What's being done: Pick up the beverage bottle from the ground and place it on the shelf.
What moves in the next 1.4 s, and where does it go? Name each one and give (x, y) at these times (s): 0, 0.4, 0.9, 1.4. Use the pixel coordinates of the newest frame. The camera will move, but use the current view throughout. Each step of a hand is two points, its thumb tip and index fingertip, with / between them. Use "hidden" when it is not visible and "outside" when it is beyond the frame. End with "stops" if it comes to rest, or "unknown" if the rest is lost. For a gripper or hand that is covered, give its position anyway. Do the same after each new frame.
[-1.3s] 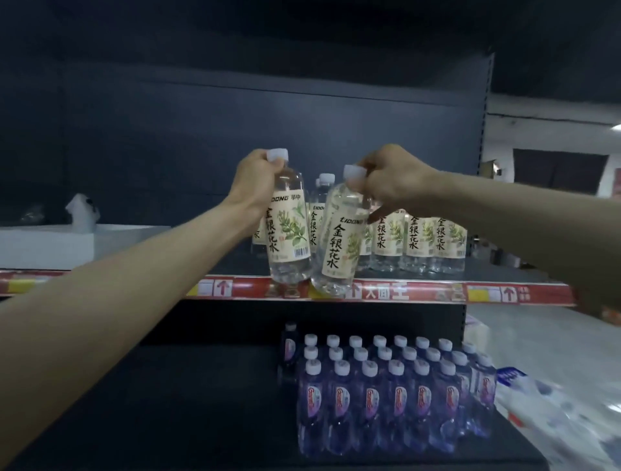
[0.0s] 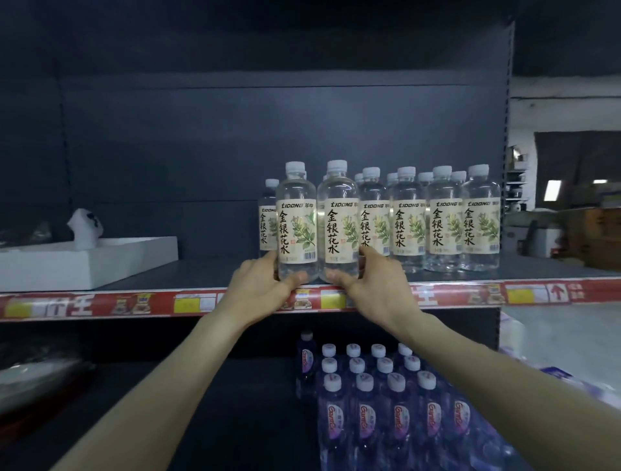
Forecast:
right hand: (323, 269)/(353, 262) (327, 264)/(361, 260) (330, 265)/(365, 252) (363, 264)/(368, 275)

